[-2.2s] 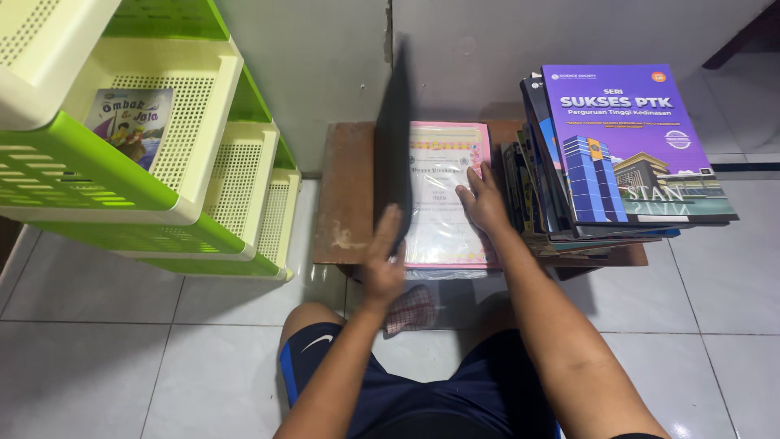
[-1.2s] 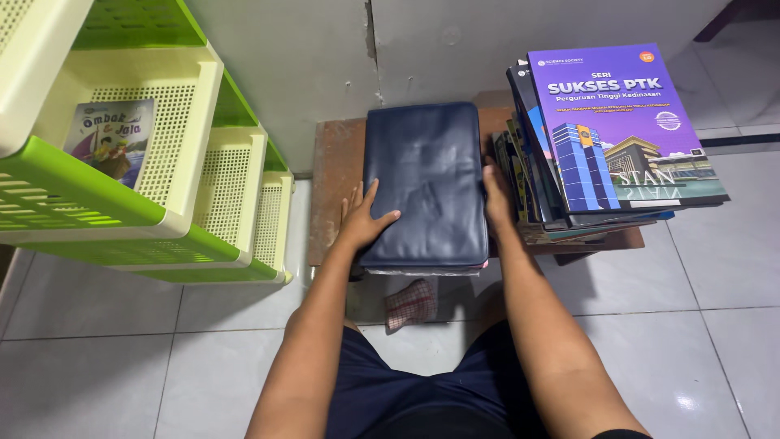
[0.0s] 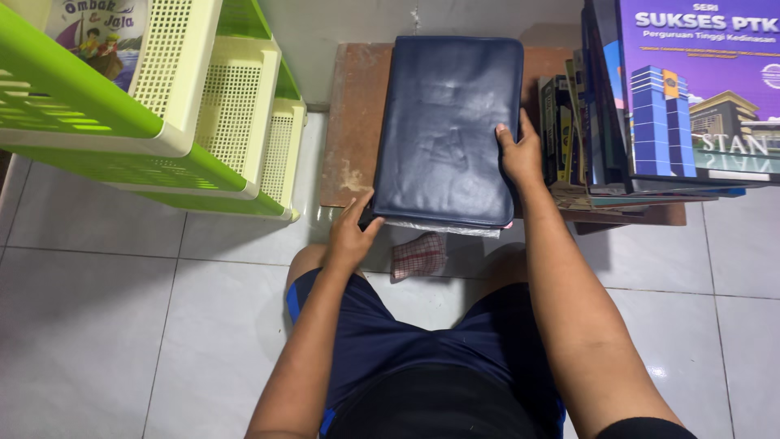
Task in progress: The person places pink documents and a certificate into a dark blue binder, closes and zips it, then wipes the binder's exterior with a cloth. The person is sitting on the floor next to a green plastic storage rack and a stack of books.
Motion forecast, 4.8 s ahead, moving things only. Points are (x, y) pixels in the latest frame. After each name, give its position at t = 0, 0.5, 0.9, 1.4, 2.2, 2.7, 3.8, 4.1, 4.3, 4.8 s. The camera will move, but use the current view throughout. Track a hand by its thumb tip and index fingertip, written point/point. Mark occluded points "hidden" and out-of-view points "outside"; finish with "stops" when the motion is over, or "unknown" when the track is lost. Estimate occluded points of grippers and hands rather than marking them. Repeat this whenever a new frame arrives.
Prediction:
left hand: (382, 221)/(369, 188) (366, 224)/(363, 221) (388, 215)/(392, 220) (407, 216)/(400, 222) (462, 243)/(469, 236) (469, 223)/(476, 226) (382, 213)/(356, 207) (369, 213)/(365, 209) (373, 210)/(366, 207) (372, 205)/(366, 199)

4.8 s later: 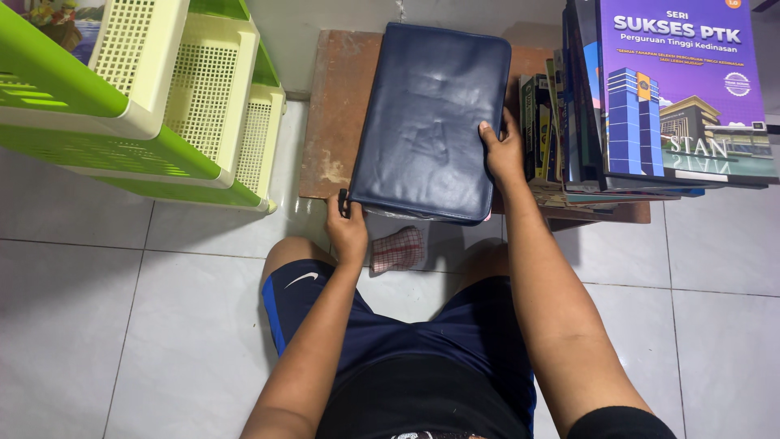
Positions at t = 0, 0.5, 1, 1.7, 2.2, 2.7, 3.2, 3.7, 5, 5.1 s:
dark blue zip binder: (433, 121) (432, 135) (434, 150) (451, 60) (453, 93) (459, 94) (456, 103) (460, 93) (461, 101) (436, 103)
left hand: (355, 199)/(349, 193) (356, 219)/(355, 213) (382, 210)/(379, 191) (376, 134)/(378, 99) (372, 140)/(374, 101) outside (328, 25)/(304, 8) outside outside (523, 25)/(494, 14)
right hand: (483, 125)/(499, 108) (482, 141)/(504, 122) (483, 145)/(501, 141) (524, 101)/(546, 69) (508, 141)/(526, 107) (510, 140)/(523, 115) (507, 144)/(523, 114) (503, 139)/(518, 104) (497, 131)/(512, 107) (480, 137)/(497, 107)

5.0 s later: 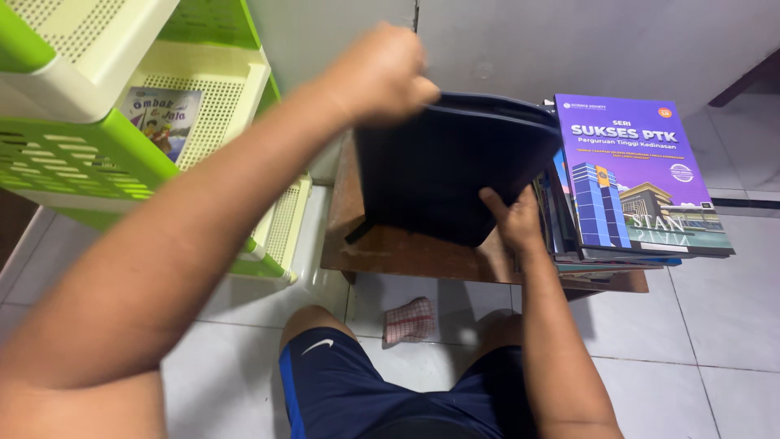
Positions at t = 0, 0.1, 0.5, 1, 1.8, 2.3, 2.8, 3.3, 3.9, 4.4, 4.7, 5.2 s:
dark blue zip binder: (445, 167) (425, 169) (415, 165) (418, 166) (406, 153) (399, 149) (411, 148) (417, 152) stops
left hand: (424, 89)/(403, 90) (478, 113)/(458, 107) (553, 134)/(536, 127) (522, 124)/(503, 123) (529, 106)/(514, 109) (543, 114)/(528, 116) (504, 137)/(521, 130) (504, 135)/(484, 110) (498, 134)/(481, 106) (502, 138)/(490, 103) (505, 139)/(492, 108) (509, 139)/(501, 111)
right hand: (479, 190)/(490, 172) (465, 196)/(477, 172) (461, 197)/(476, 168) (457, 190)/(520, 149) (469, 174)/(510, 136) (479, 159)/(498, 132) (532, 134)/(508, 139) (537, 129)/(525, 142) (529, 129)/(521, 140) (528, 129)/(522, 137) (522, 137)/(518, 147) (518, 150)/(510, 161)

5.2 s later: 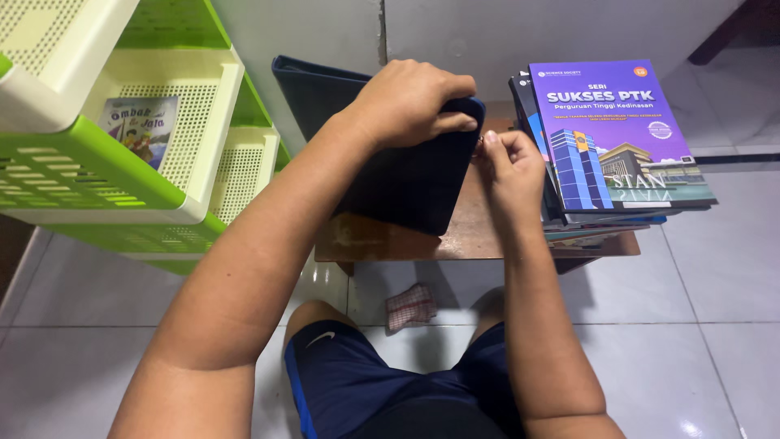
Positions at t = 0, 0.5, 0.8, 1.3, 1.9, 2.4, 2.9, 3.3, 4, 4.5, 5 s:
dark blue zip binder: (385, 146) (373, 151) (371, 142) (382, 136) (397, 175) (399, 197) (394, 186) (385, 182) (383, 177) (390, 181) (390, 178)
left hand: (475, 122)/(465, 94) (459, 121)/(444, 99) (458, 117)/(445, 92) (424, 127)/(422, 88) (435, 116)/(435, 70) (426, 210)/(422, 178) (429, 266)/(434, 236) (422, 256)/(417, 235) (376, 262)/(358, 237) (358, 262)/(342, 238) (352, 259)/(341, 238)
right hand: (491, 131)/(484, 143) (467, 154)/(464, 163) (449, 202)/(452, 214) (453, 207)/(458, 210) (430, 248)/(441, 230) (448, 236)/(449, 231) (456, 248)/(462, 228) (440, 253)/(459, 218) (433, 253)/(433, 232) (432, 252)/(435, 232) (447, 253)/(441, 234)

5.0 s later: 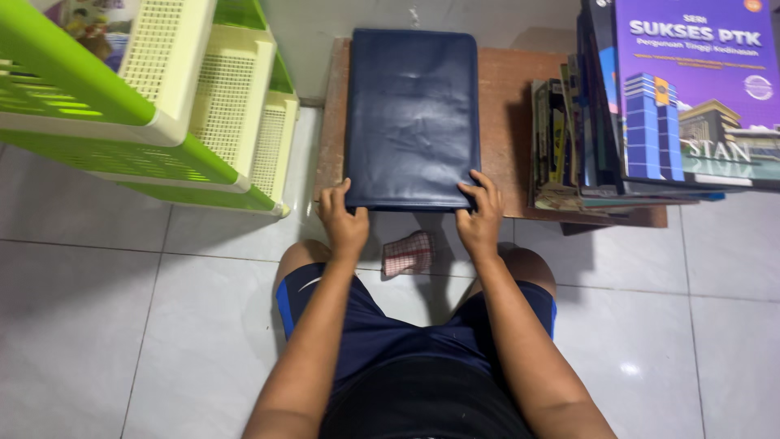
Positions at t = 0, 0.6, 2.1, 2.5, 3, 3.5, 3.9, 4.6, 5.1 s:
dark blue zip binder: (413, 117) (425, 121) (426, 118) (427, 120) (424, 123) (424, 116) (421, 120) (430, 125) (422, 126)
left hand: (360, 206)/(351, 181) (390, 217)/(372, 193) (487, 198)/(484, 192) (469, 205)/(488, 185) (472, 203)/(488, 187) (474, 205)/(488, 188) (488, 209)/(488, 192) (492, 206)/(494, 200) (493, 203)/(495, 196)
right hand: (466, 209)/(463, 188) (484, 204)/(498, 177) (490, 204)/(495, 202) (494, 208)/(496, 205) (499, 205)/(502, 197) (497, 210)/(502, 207) (502, 195)/(506, 189) (507, 188)/(510, 183) (505, 198)/(509, 193)

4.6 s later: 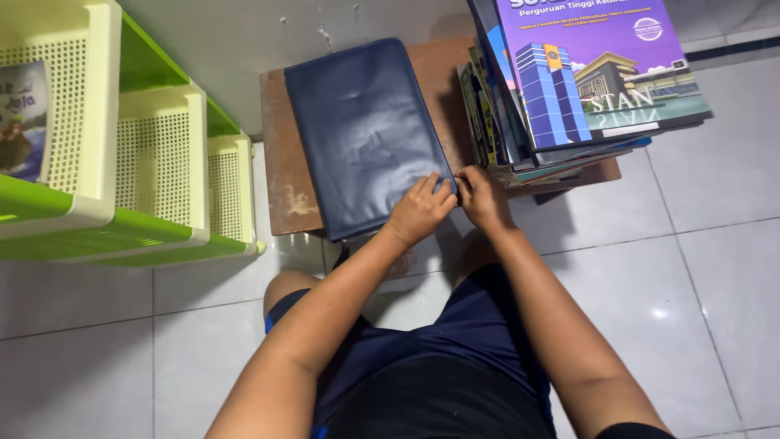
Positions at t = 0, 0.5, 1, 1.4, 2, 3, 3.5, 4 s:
left hand: (445, 201)/(446, 194) (446, 198)/(446, 190) (444, 197)/(443, 192) (443, 199)/(445, 190) (447, 193)/(446, 182) (445, 199)/(446, 162) (444, 188)/(453, 155) (382, 223)/(384, 182)
right hand: (457, 180)/(460, 175) (458, 190)/(460, 184) (451, 206)/(453, 199) (453, 200)/(454, 196) (458, 193)/(458, 189) (460, 195)/(458, 195) (457, 201)/(458, 198) (437, 210)/(440, 207)

